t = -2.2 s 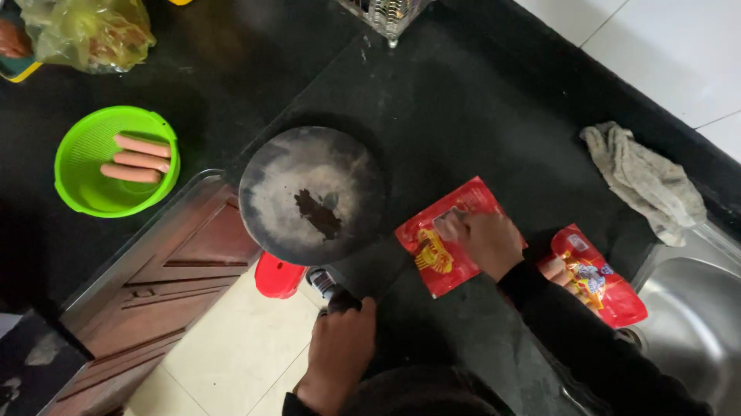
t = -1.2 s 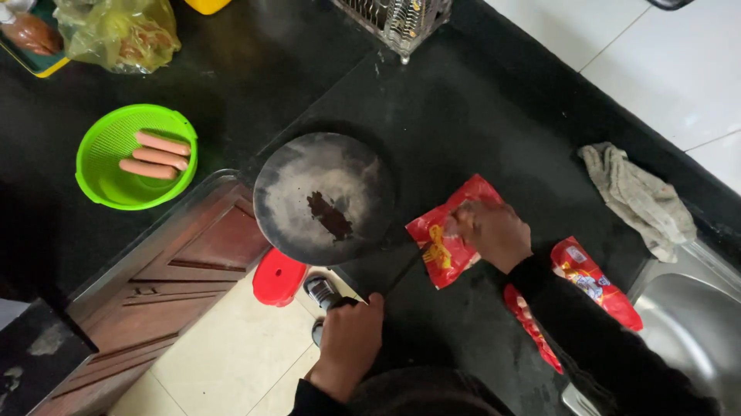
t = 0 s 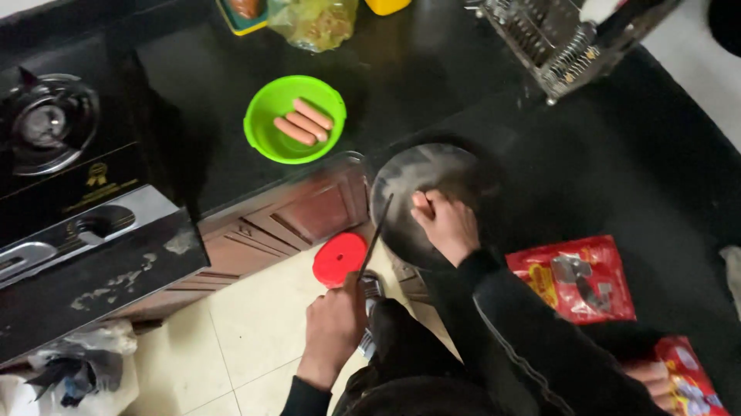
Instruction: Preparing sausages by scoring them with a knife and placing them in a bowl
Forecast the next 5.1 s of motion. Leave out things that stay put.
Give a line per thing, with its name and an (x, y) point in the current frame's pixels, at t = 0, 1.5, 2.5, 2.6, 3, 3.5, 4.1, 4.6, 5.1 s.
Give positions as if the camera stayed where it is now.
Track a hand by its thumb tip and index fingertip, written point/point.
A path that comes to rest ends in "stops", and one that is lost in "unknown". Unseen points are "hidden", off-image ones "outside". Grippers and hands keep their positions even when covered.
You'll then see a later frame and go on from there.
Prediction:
kitchen knife: (369, 254) (406, 244) (413, 261) (413, 260) (416, 253) (363, 258) (409, 241) (410, 234) (413, 242)
left hand: (358, 299)/(357, 280) (392, 289)/(392, 268) (397, 303)/(398, 282) (398, 300)/(400, 276) (400, 292)/(400, 277) (361, 289)/(358, 274) (393, 283)/(395, 264) (395, 273)/(397, 265) (397, 281)/(396, 271)
right hand: (414, 210)/(429, 208) (422, 234)/(422, 225) (429, 247)/(429, 239) (429, 246)/(426, 239) (430, 248)/(428, 240) (424, 235)/(437, 224) (423, 233)/(424, 226) (422, 233)/(422, 226) (429, 244)/(425, 237)

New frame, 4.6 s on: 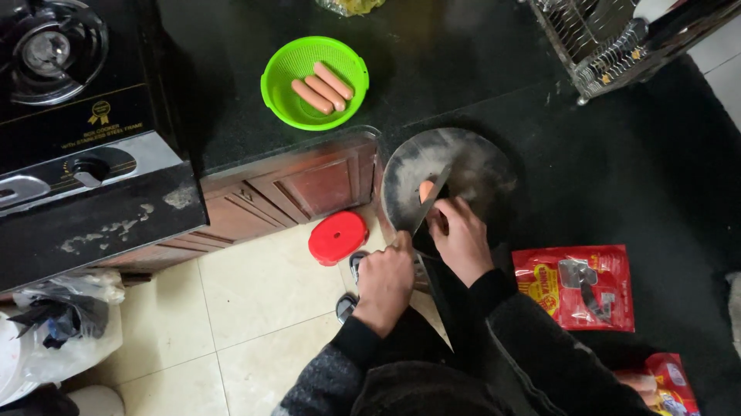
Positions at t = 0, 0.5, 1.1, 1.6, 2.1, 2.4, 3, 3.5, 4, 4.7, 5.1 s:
kitchen knife: (419, 218) (421, 227) (424, 234) (425, 238) (341, 239) (302, 240) (406, 242) (478, 296) (478, 301) (368, 231) (366, 232)
red sausage packet with clear window: (573, 288) (573, 288) (573, 288) (573, 288) (573, 288) (573, 288) (573, 288) (590, 288) (585, 289) (574, 291) (574, 291)
pink sausage: (431, 200) (430, 201) (429, 203) (427, 203) (408, 174) (323, 95) (298, 106) stops
left hand: (399, 255)/(401, 248) (400, 264)/(400, 254) (401, 268)/(402, 260) (403, 279)/(404, 281) (348, 272)/(340, 261) (301, 272)/(300, 265) (394, 270)/(397, 251) (450, 314)/(457, 309) (451, 315)/(457, 310) (361, 265)/(356, 262) (365, 259)/(361, 248)
right hand: (432, 219)/(433, 211) (438, 231)/(434, 222) (436, 230)/(439, 230) (441, 235)/(442, 231) (406, 186)/(412, 178) (334, 88)/(349, 77) (621, 252)/(623, 255) (559, 270)/(573, 295) (591, 276)/(593, 290) (415, 188)/(430, 186) (421, 213)/(418, 203)

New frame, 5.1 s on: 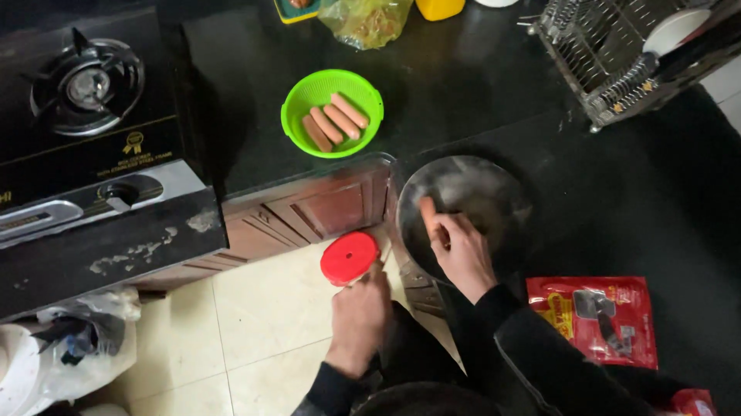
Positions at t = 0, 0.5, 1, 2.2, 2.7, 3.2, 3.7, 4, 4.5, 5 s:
kitchen knife: (383, 257) (417, 243) (422, 246) (428, 259) (407, 263) (384, 262) (428, 243) (431, 237) (432, 245) (434, 253)
left hand: (381, 283)/(377, 272) (399, 282)/(400, 259) (404, 286)/(403, 261) (404, 301)/(407, 272) (393, 300)/(395, 272) (376, 290)/(373, 282) (407, 283)/(409, 261) (410, 277)/(412, 259) (409, 283)/(413, 275) (411, 289)/(411, 275)
right hand: (437, 238)/(434, 228) (435, 232)/(434, 225) (440, 235)/(435, 216) (446, 250)/(447, 245) (444, 249)/(442, 244) (440, 240)/(450, 242) (446, 238)/(444, 228) (445, 238)/(445, 227) (449, 246)/(447, 243) (451, 253)/(451, 245)

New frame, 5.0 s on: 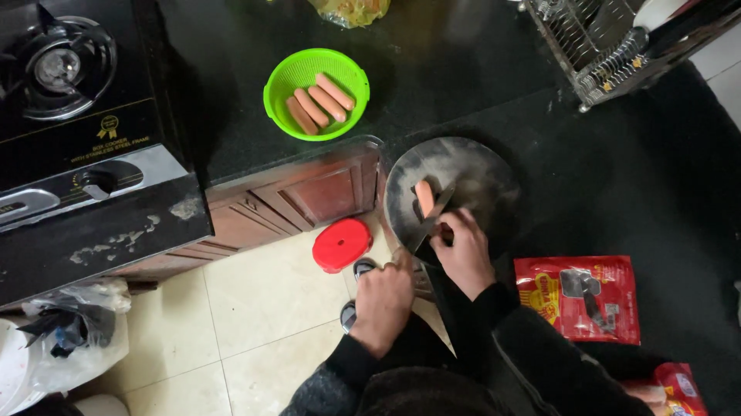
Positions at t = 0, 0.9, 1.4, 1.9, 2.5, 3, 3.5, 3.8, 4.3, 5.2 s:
kitchen knife: (420, 236) (356, 247) (318, 241) (434, 265) (475, 309) (478, 309) (472, 293) (402, 242) (382, 244) (409, 227)
pink sausage: (427, 202) (416, 195) (297, 101) stops
pink sausage: hidden hidden hidden hidden hidden hidden (629, 248) (458, 221) (419, 208) (421, 202)
left hand: (398, 272)/(398, 258) (361, 274)/(355, 262) (317, 271)/(313, 261) (421, 290)/(423, 267) (450, 327)/(456, 323) (449, 324)/(455, 323) (459, 315)/(455, 312) (391, 279)/(385, 270) (378, 268)/(373, 266) (390, 270)/(391, 246)
right hand: (438, 235)/(438, 227) (413, 206)/(423, 199) (378, 111)/(385, 102) (618, 281)/(616, 282) (566, 291)/(566, 298) (547, 282)/(560, 301) (649, 245)/(658, 239) (462, 205)/(467, 213) (419, 228)/(422, 206) (428, 221)/(423, 208)

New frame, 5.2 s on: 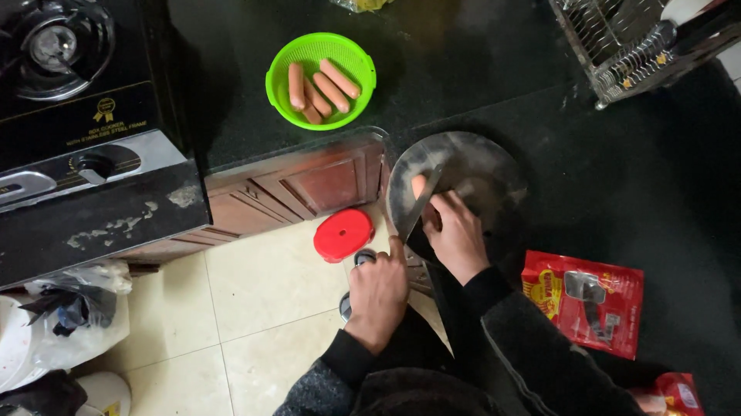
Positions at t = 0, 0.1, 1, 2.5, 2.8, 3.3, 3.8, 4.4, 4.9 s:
kitchen knife: (410, 222) (410, 223) (414, 223) (396, 245) (373, 239) (413, 225) (418, 216) stops
left hand: (388, 266)/(391, 241) (387, 265)/(390, 240) (390, 263)/(396, 240) (380, 279)/(382, 255) (365, 272)/(363, 259) (391, 267)/(393, 243) (394, 256)/(398, 239) stops
right hand: (430, 217)/(425, 203) (430, 220)/(425, 204) (432, 222)/(431, 214) (433, 234)/(428, 228) (430, 222)/(439, 217) (433, 223)/(431, 206) (435, 219)/(432, 208) (430, 220)/(432, 210) (436, 225)/(436, 218)

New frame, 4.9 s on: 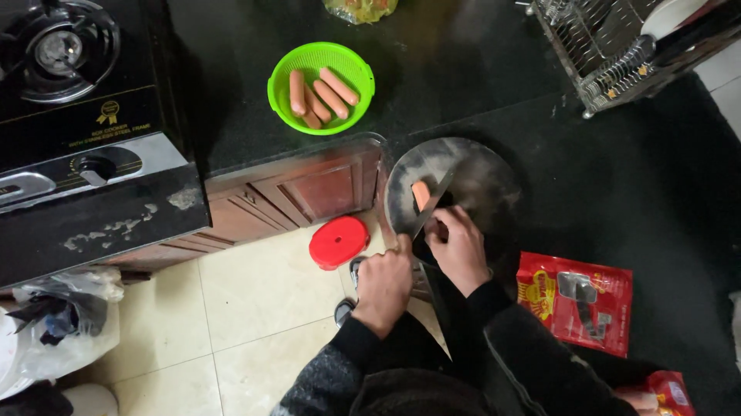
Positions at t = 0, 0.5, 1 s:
kitchen knife: (420, 221) (419, 238) (426, 228)
left hand: (397, 260)/(400, 243) (395, 277)/(395, 253) (402, 262)/(404, 257)

